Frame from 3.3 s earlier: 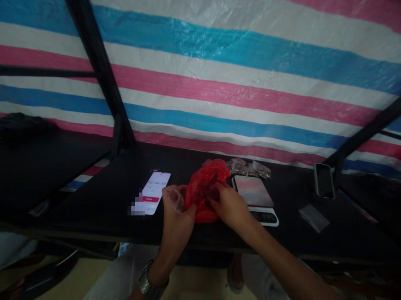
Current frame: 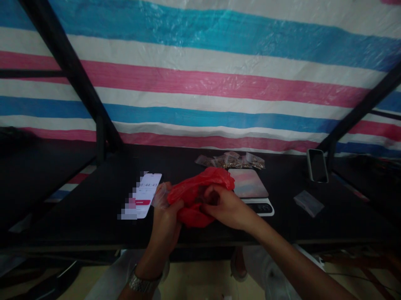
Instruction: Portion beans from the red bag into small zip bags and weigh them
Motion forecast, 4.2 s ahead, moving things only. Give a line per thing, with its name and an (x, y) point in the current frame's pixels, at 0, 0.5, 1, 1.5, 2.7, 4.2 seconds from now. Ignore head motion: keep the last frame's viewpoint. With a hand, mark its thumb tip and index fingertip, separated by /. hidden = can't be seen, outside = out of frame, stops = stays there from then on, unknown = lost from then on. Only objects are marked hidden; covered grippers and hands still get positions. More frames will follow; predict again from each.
red plastic bag of beans: (199, 196) (198, 191) (194, 192) (191, 193) (189, 193) (186, 192)
small clear plastic scoop cup: (207, 197) (207, 196) (207, 193) (204, 196) (200, 195) (199, 199)
left hand: (185, 202)/(172, 193) (180, 197)/(170, 193) (184, 200)/(172, 190) (181, 198)/(171, 189) (175, 204)/(164, 191) unknown
right hand: (204, 208)/(205, 201) (213, 200)/(213, 193) (206, 202)/(206, 198) (202, 204)/(200, 196) (200, 204)/(195, 194) (201, 206)/(197, 197)

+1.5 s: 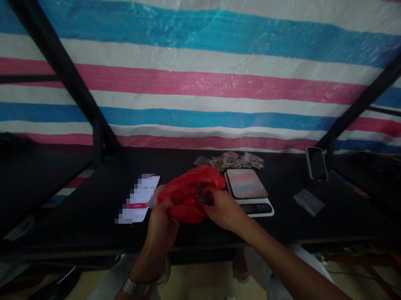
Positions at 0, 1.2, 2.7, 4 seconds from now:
red plastic bag of beans: (189, 194) (186, 194) (184, 194) (202, 186)
small clear zip bag: (155, 199) (150, 200) hidden (195, 197)
small clear plastic scoop cup: (203, 197) (198, 196) (198, 201) (205, 188)
left hand: (178, 200)/(169, 191) (172, 207)/(161, 194) unknown
right hand: (201, 205)/(199, 197) (198, 205)/(194, 195) (200, 207)/(195, 198) (209, 194)/(202, 184)

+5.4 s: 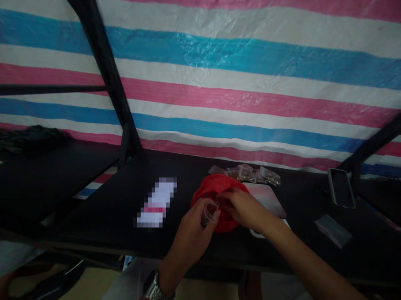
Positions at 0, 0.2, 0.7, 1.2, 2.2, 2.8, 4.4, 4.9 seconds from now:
red plastic bag of beans: (218, 197) (218, 197) (218, 197) (218, 197) (218, 197) (221, 203) (216, 205) (216, 205)
small clear zip bag: (210, 215) (203, 208) (216, 214) (222, 215) (224, 218) (265, 201) (258, 204) (258, 202)
left hand: (216, 210)/(216, 205) (214, 204)/(212, 201) (225, 216)/(220, 203) (224, 207)/(221, 208) (228, 209)/(232, 214) (215, 199)/(207, 183) (233, 254)/(244, 251) unknown
right hand: (224, 205)/(214, 199) (224, 202)/(211, 195) (236, 209)/(234, 209) (243, 203)/(241, 209) (235, 210)/(233, 213) (276, 180)/(270, 181) (276, 201)/(269, 200) (265, 198)/(265, 196)

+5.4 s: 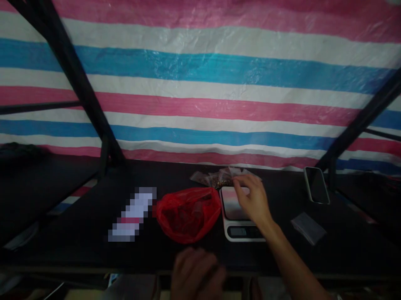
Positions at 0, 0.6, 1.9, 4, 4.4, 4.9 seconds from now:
red plastic bag of beans: (188, 214) (190, 212) (198, 224) hidden (187, 209) (182, 209)
small clear zip bag: (238, 178) (236, 177) (236, 177) (238, 176) (247, 179) (213, 191)
small clear plastic scoop cup: hidden hidden (200, 194) (183, 185) stops
left hand: (200, 254)/(212, 249) (165, 206)/(184, 196) (191, 242)/(195, 200) unknown
right hand: (233, 181)/(229, 181) (205, 208)/(205, 204) (199, 196)/(196, 190) (240, 176)/(239, 173) (251, 170)/(246, 171) (217, 197)/(218, 200)

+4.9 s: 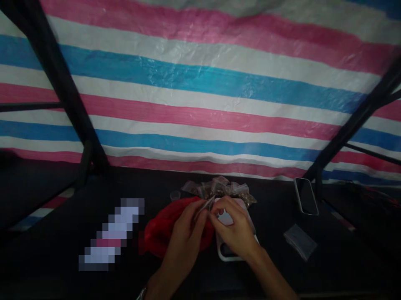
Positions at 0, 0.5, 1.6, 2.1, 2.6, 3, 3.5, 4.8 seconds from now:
red plastic bag of beans: (172, 227) (172, 227) (172, 227) (172, 227) (180, 234) (179, 235) (179, 235) (182, 224)
small clear zip bag: (207, 208) (187, 226) (192, 236) (187, 224) (193, 215) (185, 210) (181, 215) (187, 210)
left hand: (205, 209)/(207, 203) (193, 228)/(193, 231) (195, 230)/(194, 245) (182, 230)/(182, 242) (174, 219)/(179, 222) (177, 216)/(180, 204) (176, 211)/(180, 207) (165, 233)/(174, 235)
right hand: (211, 214)/(212, 219) (194, 216)/(196, 227) (191, 242)/(198, 240) (197, 219)/(198, 221) (201, 208)/(204, 197) (187, 217)/(186, 192) (191, 206)/(185, 204) (202, 200)/(197, 197)

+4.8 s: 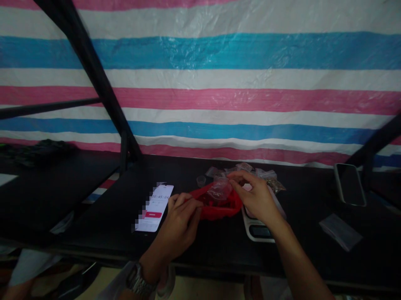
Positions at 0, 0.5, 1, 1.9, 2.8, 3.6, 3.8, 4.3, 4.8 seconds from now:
red plastic bag of beans: (212, 203) (212, 208) (212, 204) (214, 204) (214, 204) (204, 209) stops
small clear zip bag: (220, 188) (225, 194) (295, 192) (300, 205) hidden (314, 210) stops
small clear zip bag: (273, 182) (273, 182) (273, 182) (273, 182) (273, 182) (232, 207) (227, 206) (221, 201) (226, 194)
left hand: (198, 208)/(206, 211) (194, 207)/(204, 202) (205, 215)/(217, 216) (202, 212)/(213, 216) (197, 213)/(209, 219) (227, 203)/(226, 209) (228, 202)/(225, 210) (225, 194)/(219, 206) (227, 194)/(226, 204)
right hand: (231, 181)/(225, 178) (236, 177)/(231, 175) (310, 194)/(308, 188) (310, 208)/(298, 198) (294, 186)/(291, 182) (240, 199)/(228, 197) (235, 192)/(226, 190) (224, 201)/(223, 207) (231, 197)/(231, 203)

